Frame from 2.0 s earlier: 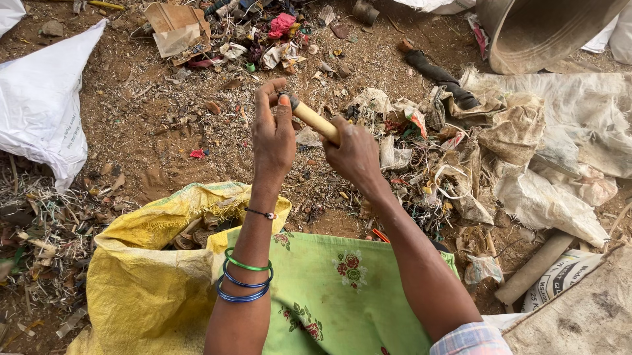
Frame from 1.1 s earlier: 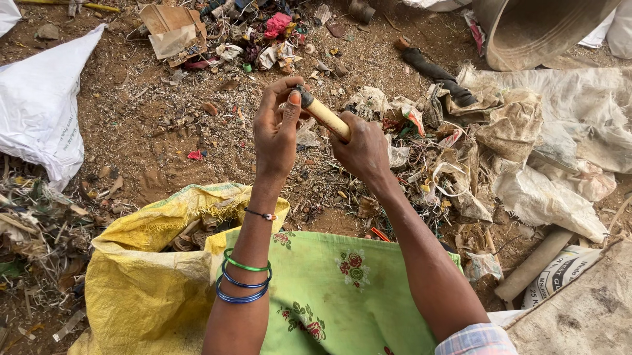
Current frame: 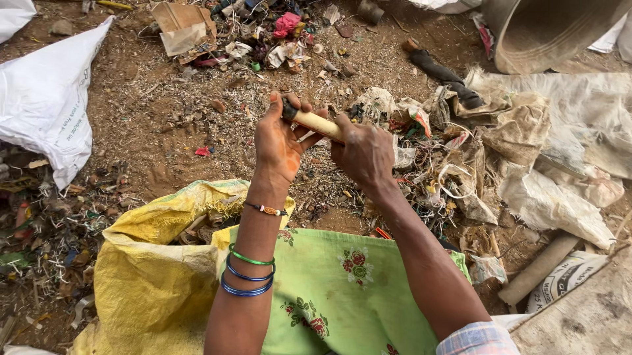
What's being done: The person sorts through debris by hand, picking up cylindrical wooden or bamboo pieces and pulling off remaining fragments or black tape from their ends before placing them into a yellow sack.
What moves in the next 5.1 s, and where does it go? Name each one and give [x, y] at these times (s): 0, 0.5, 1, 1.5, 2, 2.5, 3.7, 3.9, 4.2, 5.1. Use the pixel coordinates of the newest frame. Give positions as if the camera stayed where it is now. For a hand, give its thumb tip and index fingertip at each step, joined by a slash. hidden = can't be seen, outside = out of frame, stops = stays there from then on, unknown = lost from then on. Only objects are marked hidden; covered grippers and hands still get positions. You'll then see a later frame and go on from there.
cream cylindrical stick with black-taped end: [334, 131] [330, 132] [335, 133] [346, 126] [342, 127] [336, 126] [319, 151] stops
left hand: [264, 96]/[290, 105] [263, 96]/[289, 107] [273, 99]/[295, 103] [294, 101]/[294, 92] [290, 104]/[288, 95] [287, 100]/[283, 88] [294, 110]/[305, 94] [291, 112]/[300, 97] [291, 106]/[288, 93] [275, 113]/[270, 104]
right hand: [330, 130]/[335, 129] [331, 130]/[334, 130] [333, 132]/[331, 125] [346, 128]/[345, 126] [344, 133]/[343, 129] [332, 132]/[334, 123] [298, 173]/[306, 190] [299, 173]/[300, 192] [294, 155]/[299, 170] [293, 165]/[311, 175]

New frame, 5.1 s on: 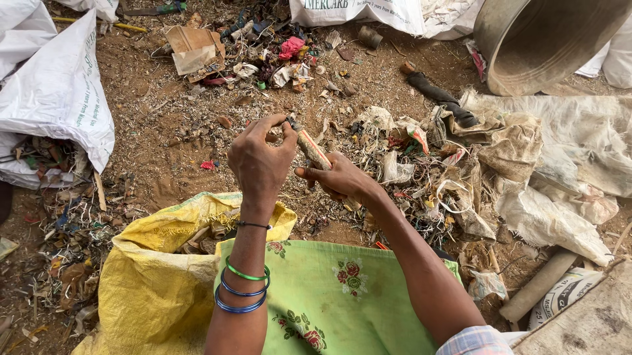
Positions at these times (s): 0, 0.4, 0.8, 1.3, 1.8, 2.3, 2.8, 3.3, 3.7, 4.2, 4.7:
cream cylindrical stick with black-taped end: [322, 162] [331, 157] [333, 159] [329, 161] [334, 156] [329, 160] [334, 160] [330, 163] [326, 164] [316, 160] [342, 172]
left hand: [285, 127]/[281, 119] [294, 125]/[293, 116] [297, 127]/[304, 113] [293, 123]/[298, 114] [298, 118]/[299, 108] [297, 118]/[293, 113] [302, 121]/[301, 116] [294, 125]/[292, 123] [293, 122]/[290, 122] [281, 121]/[271, 117] [265, 110]/[272, 109]
right hand: [300, 176]/[316, 187] [311, 166]/[321, 183] [315, 167]/[319, 185] [310, 168]/[317, 185] [314, 165]/[316, 180] [310, 169]/[318, 187] [316, 169]/[322, 188] [309, 168]/[324, 182] [304, 169]/[318, 182] [296, 169]/[311, 178] [322, 187]/[338, 199]

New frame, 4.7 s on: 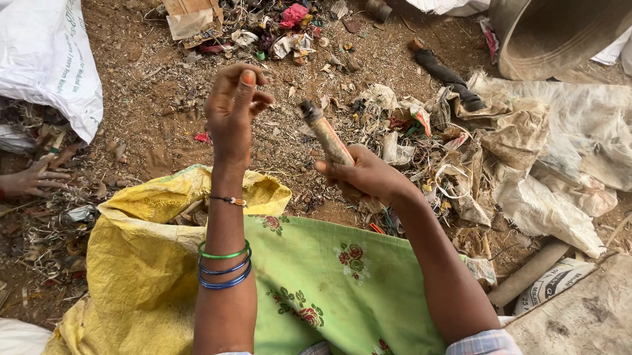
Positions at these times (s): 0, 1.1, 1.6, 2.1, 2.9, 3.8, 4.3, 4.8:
cream cylindrical stick with black-taped end: [339, 154] [331, 144] [318, 148] [315, 145] [334, 152] [313, 142] [307, 164] [324, 144]
left hand: [256, 80]/[264, 80] [295, 107]/[297, 97] [282, 103]/[281, 96] [284, 98]/[281, 95] [293, 107]/[297, 95] [270, 89]/[277, 84] [199, 78]/[215, 83] [295, 98]/[299, 88]
right hand: [316, 168]/[332, 182] [312, 154]/[327, 165] [294, 160]/[312, 165] [293, 163]/[309, 170] [315, 170]/[328, 176] [303, 145]/[310, 141] [290, 164]/[300, 168] [309, 146]/[316, 155]

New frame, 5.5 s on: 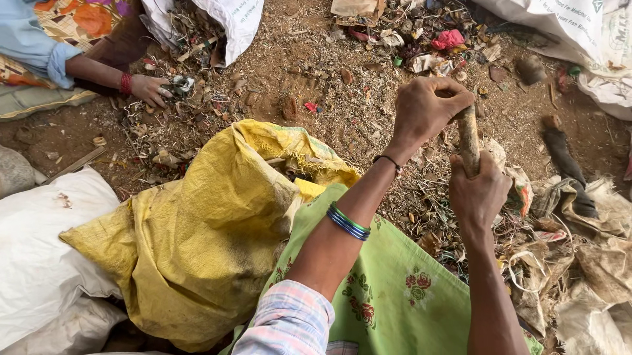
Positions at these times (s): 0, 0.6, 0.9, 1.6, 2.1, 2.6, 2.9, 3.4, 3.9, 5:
cream cylindrical stick with black-taped end: [470, 156] [473, 181] [478, 139] [426, 151] [404, 112] [431, 117] [424, 101] [428, 103] [395, 80] [422, 100]
left hand: [469, 97]/[463, 98] [484, 117]/[485, 117] [503, 128]/[511, 127] [480, 168]/[460, 149] [452, 136]/[414, 133] [440, 99]/[417, 91] [424, 75]/[432, 83] [445, 80]/[425, 78] [415, 42]/[427, 67] [413, 56]/[429, 74]
right hand: [455, 158]/[466, 178] [449, 179]/[453, 187] [474, 173]/[480, 158] [492, 156]/[493, 149] [442, 158]/[443, 167] [419, 155]/[419, 162] [404, 163]/[420, 165] [404, 163]/[403, 171] [401, 226]/[401, 255] [441, 148]/[409, 166]

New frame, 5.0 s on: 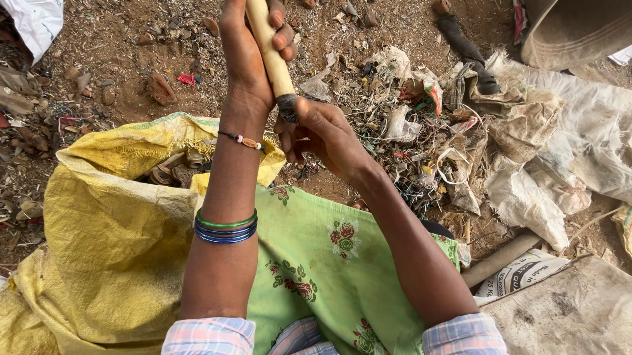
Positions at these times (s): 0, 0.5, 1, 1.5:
cream cylindrical stick with black-taped end: [269, 47] [273, 41] [272, 62] [211, 54]
left hand: outside/[267, 9] outside/[282, 8] [233, 22]/[266, 31] [153, 67]/[190, 54]
right hand: [306, 101]/[285, 131] [287, 118]/[301, 136] [313, 128]/[319, 146] [273, 237]/[280, 246]

